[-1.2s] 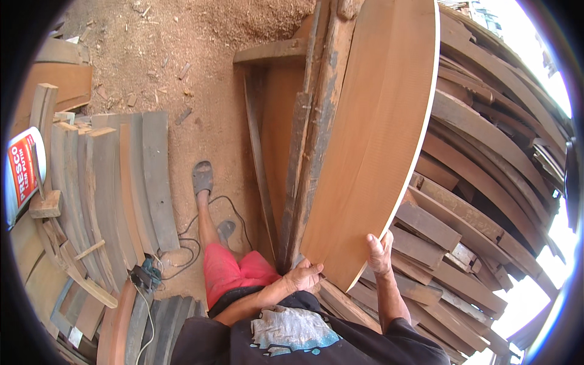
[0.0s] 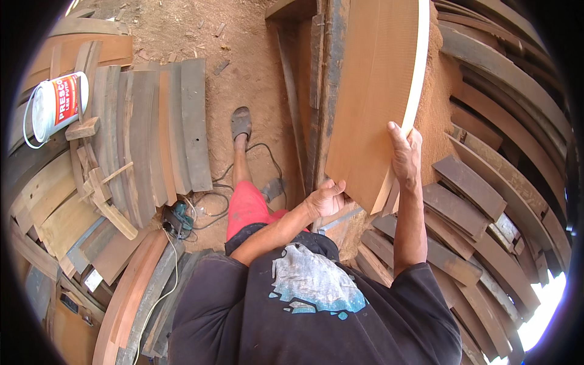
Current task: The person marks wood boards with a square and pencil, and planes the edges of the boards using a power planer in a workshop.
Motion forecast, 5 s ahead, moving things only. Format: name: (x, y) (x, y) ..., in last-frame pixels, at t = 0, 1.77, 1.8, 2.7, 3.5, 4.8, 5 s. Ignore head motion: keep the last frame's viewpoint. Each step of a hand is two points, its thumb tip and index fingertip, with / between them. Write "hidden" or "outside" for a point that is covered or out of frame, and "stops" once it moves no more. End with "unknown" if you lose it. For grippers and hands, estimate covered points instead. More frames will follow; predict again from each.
light brown wooden board: (392, 91) (380, 68) (381, 68) (369, 57) (355, 91) (398, 64) (383, 57)
light brown wooden board: (351, 96) (365, 80) stops
left hand: (343, 181)/(357, 173) (390, 90)/(357, 70) (390, 91)/(356, 71) (375, 97)/(359, 67) (297, 49)/(321, 38) (395, 33)/(368, 27) (390, 72)/(350, 38)
right hand: (391, 122)/(385, 119) (331, 221)/(328, 219) (331, 222)/(328, 219) (343, 212)/(341, 212) (443, 160)/(451, 153) (368, 212)/(385, 191) (360, 196)/(378, 178)

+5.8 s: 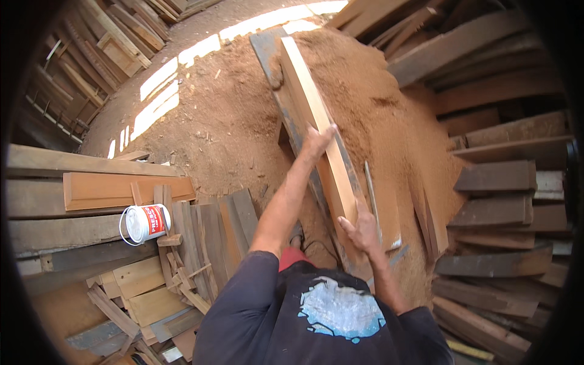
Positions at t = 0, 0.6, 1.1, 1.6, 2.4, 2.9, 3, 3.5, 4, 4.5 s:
light brown wooden board: (321, 126) (326, 151) (328, 145) (329, 148) (328, 142) (327, 145) (325, 145) (342, 149) (350, 130) (353, 127)
light brown wooden board: (306, 128) (335, 180) (327, 172) (325, 173) (320, 166) (319, 167) (316, 167) (321, 158) (331, 150) (333, 148)
left hand: (335, 127)/(311, 122) (335, 132)/(327, 133) (335, 122)/(325, 123) (336, 121)/(324, 121) (334, 126)/(312, 119) (335, 125)/(313, 117) (333, 123)/(306, 116) (337, 212)/(330, 192) (350, 241)/(364, 243) (356, 245)/(369, 243)
right hand: (348, 220)/(356, 201) (344, 255)/(355, 244) (345, 246)/(355, 239) (345, 250)/(355, 246) (346, 248)/(354, 246) (346, 248)/(355, 245) (345, 249)/(354, 245) (379, 220)/(384, 210) (350, 185)/(360, 178) (352, 187)/(362, 179)

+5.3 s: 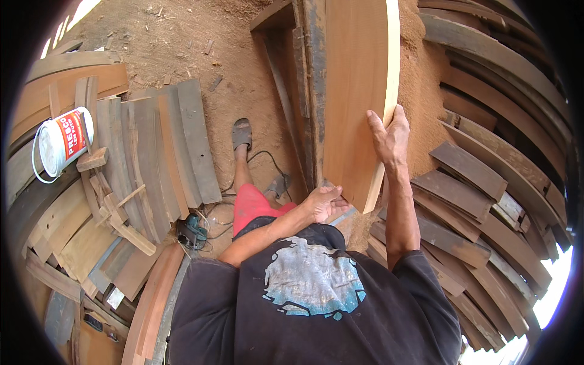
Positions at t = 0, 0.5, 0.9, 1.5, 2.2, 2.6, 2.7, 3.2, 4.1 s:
light brown wooden board: (376, 91) (372, 89) (373, 56) (367, 49) (350, 65) (335, 58) (335, 58) (352, 69) (370, 65)
light brown wooden board: (340, 96) (338, 91) (338, 59) (332, 52) stops
yellow and black tape measure: (348, 256) (348, 256) (348, 256) (348, 256) (348, 256) (348, 256) (346, 255) (337, 246) (415, 227)
left hand: (339, 187)/(346, 191) (339, 184)/(342, 188) (337, 185)/(342, 190) (353, 108)/(332, 92) (363, 103)/(337, 83) (350, 82)/(335, 72) (349, 79)/(336, 71) (344, 123)/(331, 119) (342, 164)/(329, 139)
right hand: (371, 112)/(382, 112) (370, 108)/(384, 108) (369, 111)/(385, 109) (377, 111)/(362, 106) (377, 158)/(361, 149) (339, 229)/(346, 226) (330, 238)/(342, 235) (321, 239)/(336, 237) (395, 202)/(394, 178)

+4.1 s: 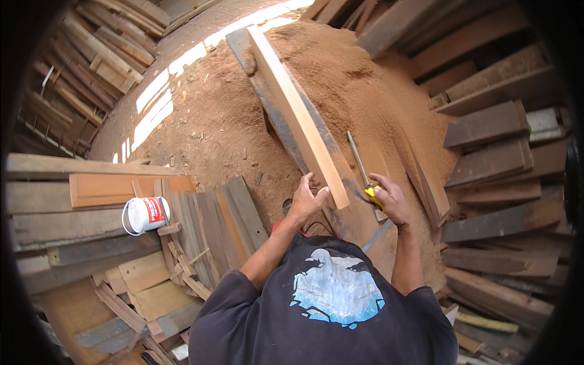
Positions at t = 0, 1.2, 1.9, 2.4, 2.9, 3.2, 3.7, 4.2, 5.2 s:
light brown wooden board: (299, 114) (299, 114) (294, 98) (299, 88) (298, 91) (297, 97) (300, 111) (317, 140) (318, 157)
light brown wooden board: (287, 123) (292, 121) (309, 125) (313, 115) (310, 116) (311, 121) (292, 131) (285, 142) (276, 154)
yellow and black tape measure: (373, 193) (364, 247) stops
left hand: (325, 187)/(313, 176) (332, 197)/(328, 200) (339, 204)/(354, 197) (343, 207)/(357, 200) (341, 207)/(356, 199) (339, 205)/(355, 204) (314, 201)/(329, 198) (300, 226)/(299, 222) (264, 189)/(261, 194)
right hand: (374, 192)/(372, 176) (367, 191)/(373, 183) (330, 156)/(339, 148) (336, 162)/(346, 151) (335, 161)/(343, 152) (331, 163)/(342, 155) (326, 166)/(334, 159) (340, 205)/(345, 198) (327, 203)/(327, 216)

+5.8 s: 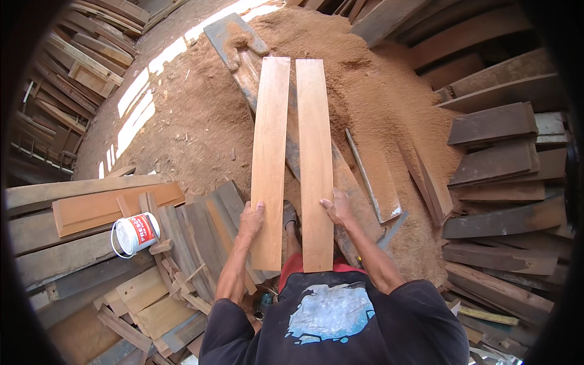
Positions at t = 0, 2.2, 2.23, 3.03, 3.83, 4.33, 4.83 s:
light brown wooden board: (269, 162) (288, 156) (287, 156) (284, 147) stops
yellow and black tape measure: hidden (337, 222) (337, 218) (285, 226) (360, 220) (357, 221) (379, 146)
left hand: (262, 201)/(256, 204) (283, 199)/(273, 194) (283, 198)/(273, 193) (277, 214)/(284, 213) (268, 206)/(266, 207) (266, 206)/(261, 204) (321, 152)/(302, 130)
right hand: (324, 200)/(328, 192) (332, 219)/(333, 210) (333, 215)/(334, 207) (283, 230)/(284, 201) (358, 226)/(353, 209) (355, 227)/(351, 212) (375, 152)/(374, 137)

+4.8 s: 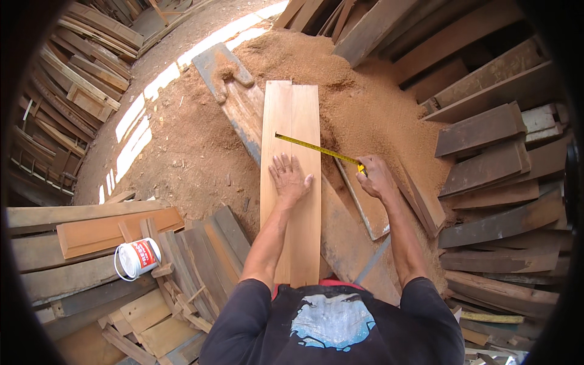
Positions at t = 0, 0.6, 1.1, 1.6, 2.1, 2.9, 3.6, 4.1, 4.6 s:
light brown wooden board: (276, 169) (276, 169) (276, 169) (276, 169) (276, 178) (289, 171) (277, 168) (271, 162) (276, 164)
yellow and black tape measure: (362, 170) (344, 107) (344, 107) (359, 200) (362, 228) (366, 268) stops
dark pencil: hidden hidden hidden hidden hidden hidden hidden (380, 309) (408, 252)
right hand: (360, 176)/(360, 161) (344, 114)/(340, 104) (347, 113)/(339, 103) (355, 208)/(359, 189) (332, 241)/(340, 228) (313, 216)/(319, 209) (377, 283)/(381, 283) (387, 306)/(391, 300) (402, 254)/(403, 257)

